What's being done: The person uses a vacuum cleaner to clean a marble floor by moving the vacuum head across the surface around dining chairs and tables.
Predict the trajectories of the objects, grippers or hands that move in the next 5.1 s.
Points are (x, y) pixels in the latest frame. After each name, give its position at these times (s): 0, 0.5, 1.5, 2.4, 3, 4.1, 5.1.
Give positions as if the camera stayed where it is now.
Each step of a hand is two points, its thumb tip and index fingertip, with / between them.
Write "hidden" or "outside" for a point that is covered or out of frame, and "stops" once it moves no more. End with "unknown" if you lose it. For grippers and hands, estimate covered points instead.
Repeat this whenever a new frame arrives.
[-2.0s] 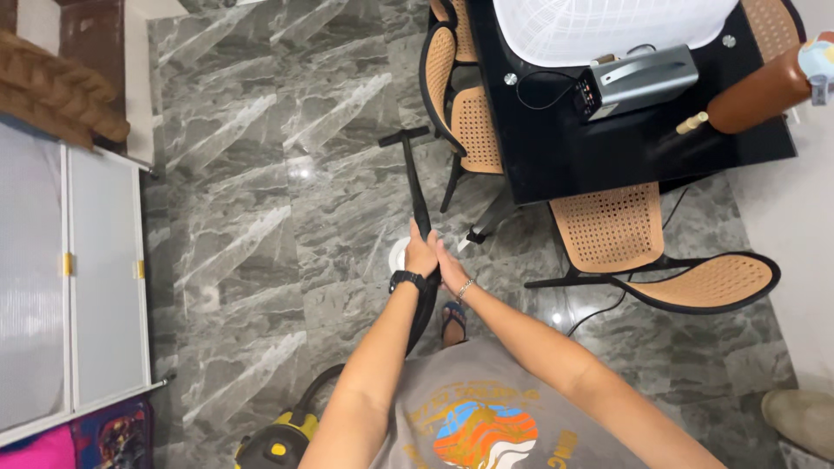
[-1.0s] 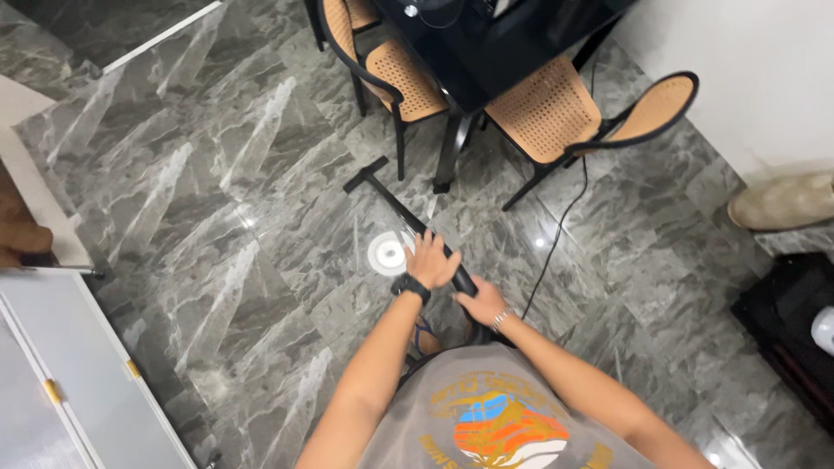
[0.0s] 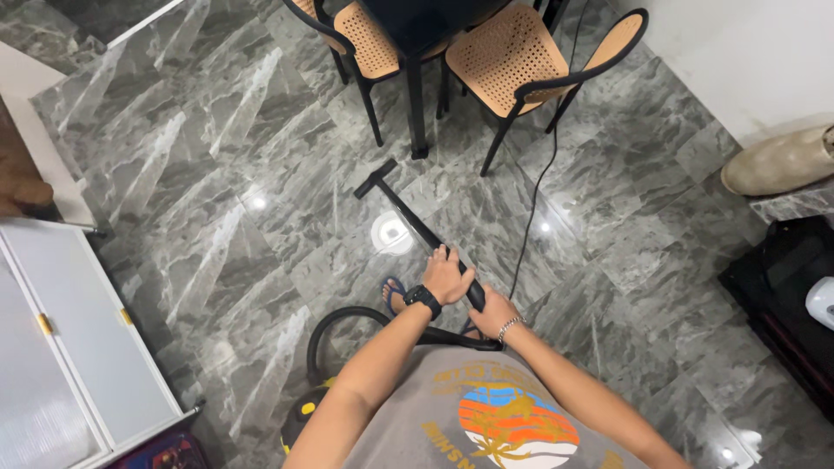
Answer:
vacuum cleaner with black wand: (418, 228) (436, 241) (423, 188) (474, 254) (455, 230) (486, 226) (495, 231)
left hand: (473, 268)/(452, 246) (492, 294)/(472, 266) (473, 220)/(457, 210) (540, 326)/(529, 295) (503, 287)/(495, 257) (503, 292)/(510, 255) (502, 301)/(521, 260)
right hand: (470, 310)/(482, 296) (495, 330)/(503, 311) (463, 245)/(475, 225) (538, 340)/(543, 324) (503, 299)/(510, 284) (507, 304)/(520, 292) (523, 309)/(537, 297)

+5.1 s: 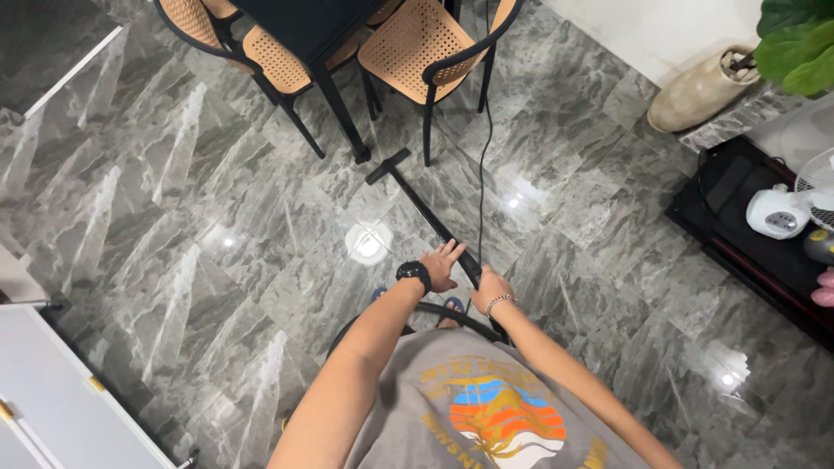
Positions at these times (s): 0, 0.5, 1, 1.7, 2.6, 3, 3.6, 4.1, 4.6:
vacuum cleaner with black wand: (433, 221) (486, 266) (523, 224) (488, 137) (524, 124) (505, 88) (530, 137) (523, 139) (549, 196)
left hand: (454, 288)/(464, 245) (501, 354)/(530, 305) (529, 303)/(554, 254) (508, 196)/(504, 152) (560, 207)/(565, 162) (527, 145)/(522, 109) (553, 218)/(576, 172) (547, 198)/(543, 160) (568, 261)/(574, 220)
right hand: (474, 291)/(485, 276) (533, 362)/(547, 347) (552, 309)/(567, 295) (517, 196)/(525, 182) (571, 213)/(581, 199) (530, 147)/(540, 133) (574, 216)/(585, 201) (546, 196)/(558, 182) (585, 265)/(596, 249)

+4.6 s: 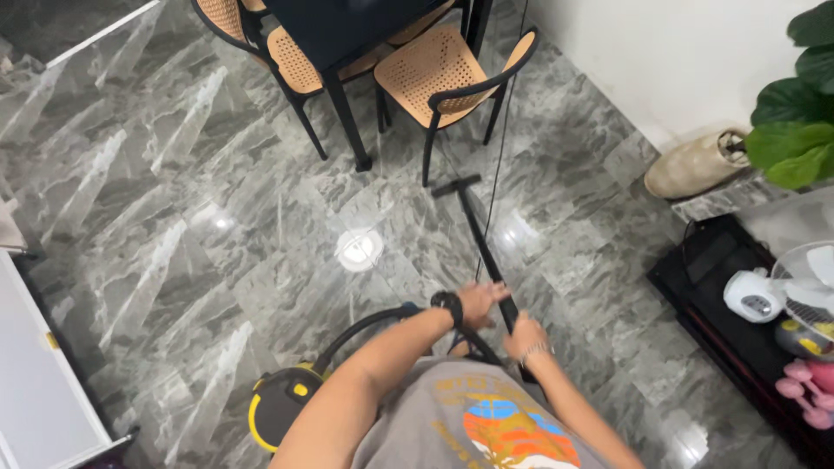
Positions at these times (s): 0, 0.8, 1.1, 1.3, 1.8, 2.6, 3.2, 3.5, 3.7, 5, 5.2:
vacuum cleaner with black wand: (487, 258) (466, 276) (439, 257) (417, 238) (402, 227) (405, 208) (381, 229) (335, 222) (319, 232) (245, 222) (236, 205)
left hand: (492, 326)/(507, 287) (501, 349)/(502, 316) (475, 320)/(473, 291) (454, 297)/(453, 268) (439, 280)/(435, 247) (452, 248)/(444, 223) (429, 259)/(423, 246) (371, 250)/(368, 237) (360, 263)/(355, 250) (287, 268)/(249, 263) (278, 252)/(243, 243)
right hand: (508, 334)/(523, 320) (510, 359)/(518, 344) (485, 327)/(490, 313) (461, 304)/(468, 290) (452, 288)/(456, 274) (466, 260)/(470, 246) (453, 281)/(457, 265) (386, 271)/(389, 256) (371, 287)/(377, 273) (268, 260)/(280, 264) (252, 241)/(270, 224)

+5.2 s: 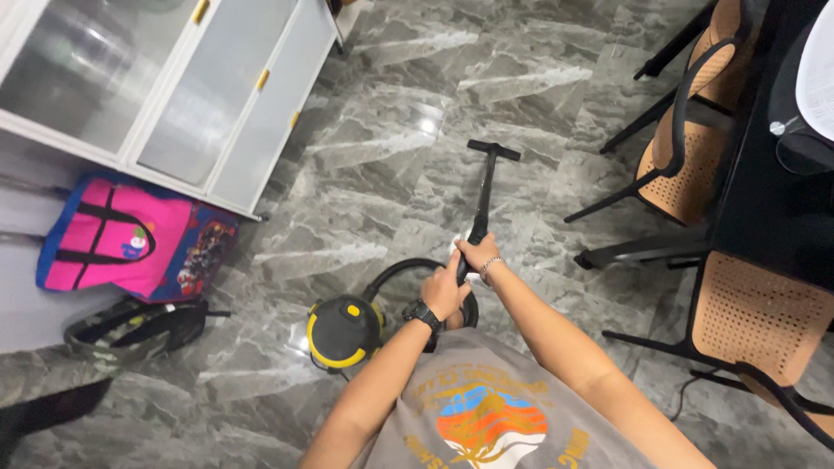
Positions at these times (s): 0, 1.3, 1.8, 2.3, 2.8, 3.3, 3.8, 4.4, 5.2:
vacuum cleaner with black wand: (482, 211) (433, 227) (367, 267) (384, 240) (389, 184) (326, 200) (318, 167) (270, 188) (312, 125)
left hand: (467, 285)/(456, 248) (417, 312)/(402, 295) (337, 364)/(325, 343) (362, 326)/(348, 307) (373, 261)/(360, 246) (296, 288)/(283, 271) (296, 239)/(284, 226) (244, 264)/(233, 243) (302, 198)/(292, 166)
right hand: (457, 241)/(479, 239) (409, 272)/(413, 262) (331, 321)/(343, 309) (359, 287)/(365, 275) (373, 226)/(375, 218) (300, 252)/(307, 243) (298, 210)/(304, 203) (252, 230)/(258, 226) (303, 166)/(307, 162)

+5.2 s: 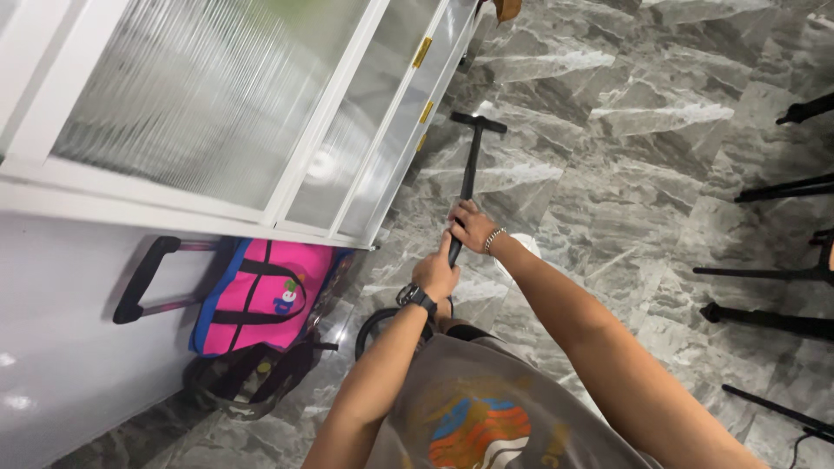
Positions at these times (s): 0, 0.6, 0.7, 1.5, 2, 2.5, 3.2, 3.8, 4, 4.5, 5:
vacuum cleaner with black wand: (468, 184) (459, 188) (455, 200) (400, 337) (369, 391) (367, 356) (430, 188) (447, 125) (451, 115) (448, 121) (419, 214)
left hand: (458, 268)/(445, 230) (449, 274)/(431, 239) (449, 291)/(430, 255) (424, 438)/(394, 405) outside (383, 465)/(356, 426) (432, 277)/(416, 241) (439, 203)/(433, 166) (441, 189)/(436, 150) (444, 199)/(435, 162) (404, 306)/(391, 268)
right hand: (453, 228)/(452, 219) (439, 235)/(439, 217) (437, 251)/(435, 235) (405, 395)/(401, 383) (375, 458)/(374, 441) (362, 416)/(361, 398) (424, 240)/(423, 230) (441, 167)/(440, 154) (443, 153)/(443, 143) (442, 163)/(446, 148) (398, 270)/(398, 263)

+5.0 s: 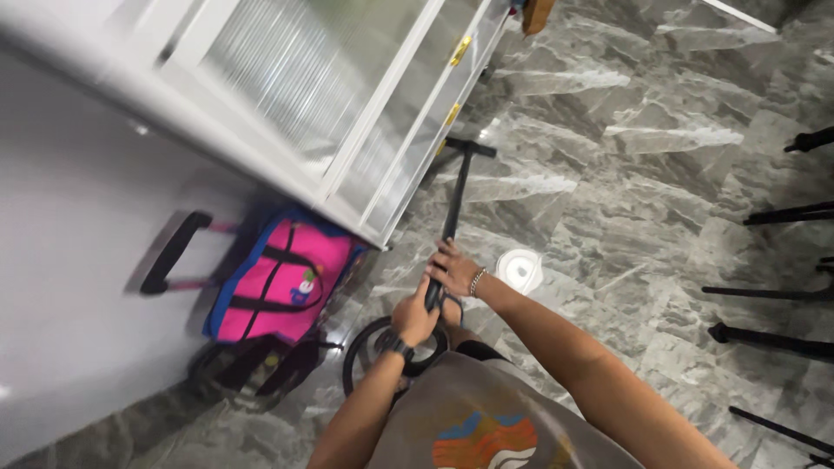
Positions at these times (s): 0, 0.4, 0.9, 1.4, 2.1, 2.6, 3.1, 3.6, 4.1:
vacuum cleaner with black wand: (452, 219) (397, 323) (417, 384) (443, 398) outside outside outside (452, 453) outside
left hand: (437, 310)/(424, 272) (382, 434)/(369, 392) outside/(398, 465) outside outside outside outside outside outside
right hand: (431, 274)/(429, 268) (375, 406)/(376, 374) (405, 466)/(400, 427) outside/(428, 440) outside outside outside outside outside

